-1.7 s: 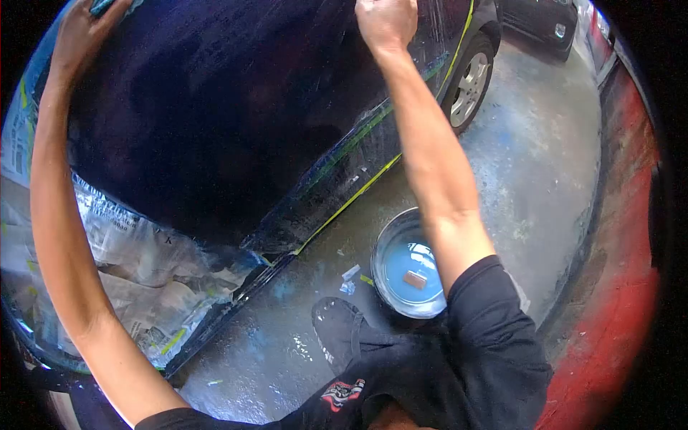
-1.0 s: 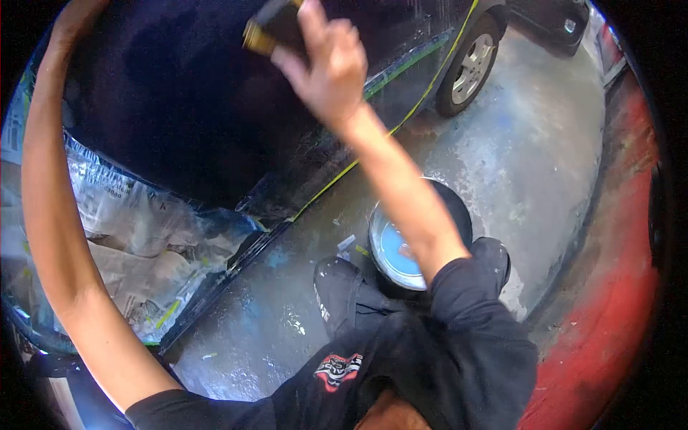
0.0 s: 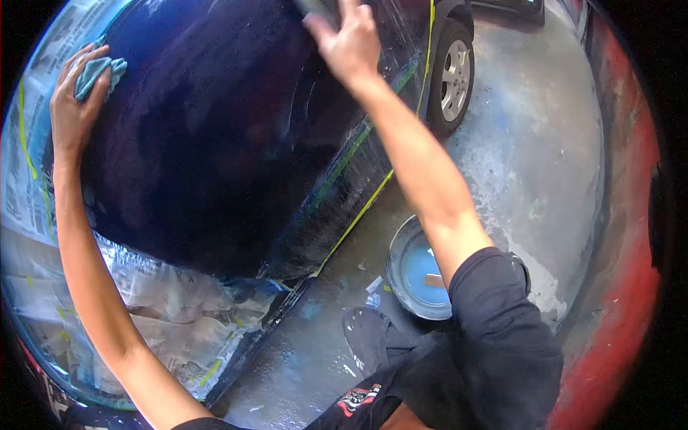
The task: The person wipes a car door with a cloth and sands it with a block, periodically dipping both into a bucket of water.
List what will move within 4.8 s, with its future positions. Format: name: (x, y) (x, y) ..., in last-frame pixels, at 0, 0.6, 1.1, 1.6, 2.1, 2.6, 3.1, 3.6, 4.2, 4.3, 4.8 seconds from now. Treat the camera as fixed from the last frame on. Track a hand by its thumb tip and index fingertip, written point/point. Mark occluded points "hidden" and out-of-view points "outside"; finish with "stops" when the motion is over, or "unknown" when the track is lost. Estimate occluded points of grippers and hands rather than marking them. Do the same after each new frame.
black sanding block with sandpaper: (319, 9) (326, 51) (296, 100) (286, 133) (248, 122) (235, 21) outside outside (182, 63) (213, 11) (281, 5)
left hand: (101, 69)/(101, 46) (99, 74)/(100, 52) (80, 100)/(96, 69) (76, 93)/(99, 72) (96, 76)/(99, 52) (99, 76)/(95, 58) (96, 82)/(95, 63) (92, 86)/(91, 65) (91, 80)/(90, 57) (93, 79)/(93, 56) (95, 73)/(95, 53)
right hand: (305, 24)/outside (311, 71)/(351, 38) (287, 129)/(321, 89) (278, 160)/(302, 114) (255, 152)/(261, 102) (241, 51)/outside outside outside (197, 101)/(194, 32) (222, 39)/outside outside

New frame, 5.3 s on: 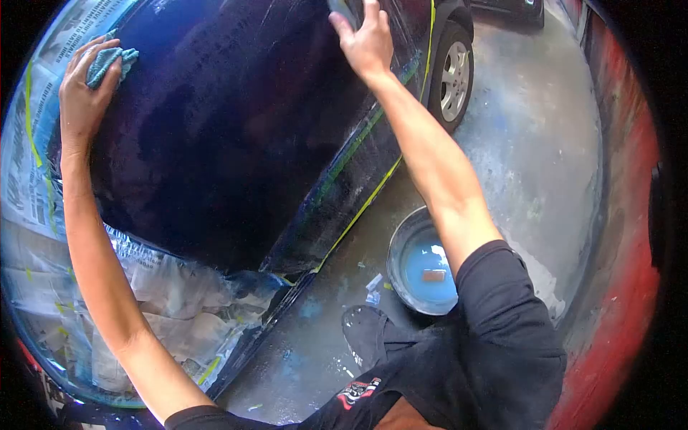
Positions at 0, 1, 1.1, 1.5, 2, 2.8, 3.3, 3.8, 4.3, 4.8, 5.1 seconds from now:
light blue cloth: (111, 66) (108, 60) (107, 64) (110, 64) (114, 64) (115, 62) (112, 64) (112, 64) (190, 128) (409, 83) (445, 226)
black sanding block with sandpaper: (344, 11) (327, 61) (277, 132) (270, 90) (236, 106) (256, 40) (281, 109) (385, 68) (414, 140) (455, 143) (476, 145)
left hand: (111, 60)/(112, 39) (109, 67)/(111, 45) (106, 67)/(109, 45) (105, 71)/(103, 53) (110, 73)/(105, 51) (109, 62)/(110, 41) (107, 64)/(109, 42) (110, 63)/(111, 39) (203, 129)/(194, 70) (390, 100)/(402, 88) (438, 246)/(444, 228)
right hand: (328, 18)/outside (316, 75)/(346, 49) (279, 160)/(291, 116) (266, 118)/(288, 71) (240, 126)/(248, 74) (254, 71)/(285, 18) (276, 141)/(301, 94) (372, 73)/(400, 55) (422, 133)/(420, 129) (467, 135)/(459, 136) (490, 135)/(480, 136)

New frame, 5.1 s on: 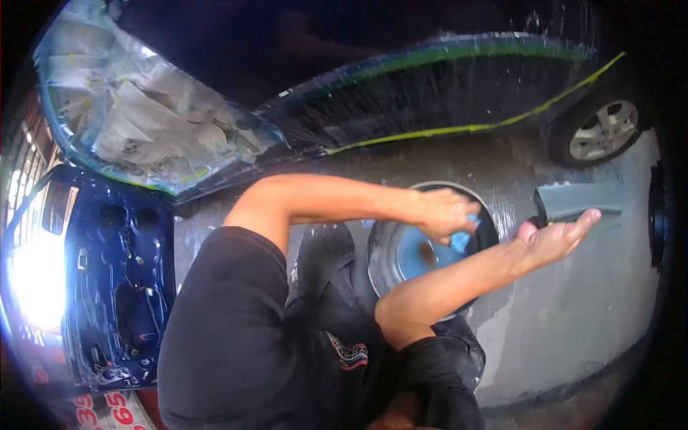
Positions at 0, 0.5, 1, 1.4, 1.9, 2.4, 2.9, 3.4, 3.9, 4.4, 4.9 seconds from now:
light blue cloth: (462, 234) (430, 244) (437, 232) (356, 210) hidden hidden hidden (274, 240) (274, 240) (287, 208) (306, 200)
black sanding block with sandpaper: (577, 202) (562, 202) (543, 179) (481, 176) (422, 234) (409, 222) (411, 220) (415, 223) (420, 226) (435, 237) (448, 246)
left hand: (445, 241)/(468, 233) (428, 268)/(433, 251) (443, 240)/(446, 228) (438, 216)/(434, 211) (415, 247)/(424, 204) (415, 242)/(412, 196) (417, 236)/(409, 191) (412, 219)/(419, 190) (411, 248)/(420, 248) (409, 230)/(411, 218) (412, 230)/(413, 217)
right hand: (600, 214)/(589, 200) (581, 201)/(577, 202) (557, 172)/(559, 183) (475, 167)/(487, 162) (425, 211)/(441, 234) (187, 98)/(160, 88) (215, 105)/(203, 95) (322, 181)/(325, 147) (403, 255)/(423, 214) (411, 241)/(421, 229) (423, 239)/(435, 235)

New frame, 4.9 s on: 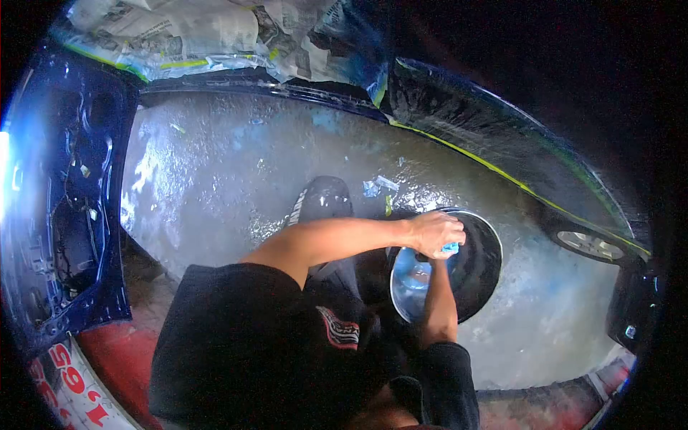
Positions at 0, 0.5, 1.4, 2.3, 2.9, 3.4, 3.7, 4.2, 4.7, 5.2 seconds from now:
light blue cloth: (449, 247) (451, 255) (457, 249) (453, 234) (487, 252) (496, 279) (494, 284) (492, 290) (492, 292) (488, 295)
left hand: (450, 254)/(456, 243) (446, 252)/(457, 243) (449, 252)/(458, 240) (448, 252)/(457, 242) (452, 250)/(464, 241) (458, 254)/(472, 244) (457, 251)/(468, 243) (457, 254)/(466, 247) stops
right hand: (422, 237)/(431, 236) (464, 270)/(467, 274) unknown

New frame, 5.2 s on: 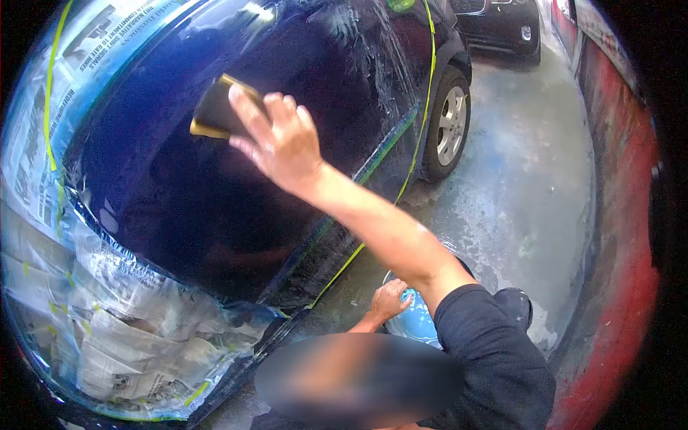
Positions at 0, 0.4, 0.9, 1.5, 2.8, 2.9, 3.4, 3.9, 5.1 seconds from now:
black sanding block with sandpaper: (224, 109) (215, 100) (188, 98) (307, 21) (323, 114) (329, 127) (326, 158) (308, 178) (356, 133)
left hand: (410, 296)/(408, 288) (411, 297)/(407, 287) (408, 297)/(406, 287) (408, 296)/(404, 286) (409, 293)/(407, 282) (410, 291)/(406, 281) (407, 292)/(406, 282) (409, 296)/(406, 287) (385, 288)/(380, 279)
right hand: (236, 142)/(237, 92) (226, 127)/(231, 71) (211, 129)/(204, 76) (280, 21)/outside (320, 138)/(347, 103) (314, 151)/(349, 121) (310, 179)/(352, 152) (292, 200)/(333, 171) (336, 148)/(381, 132)

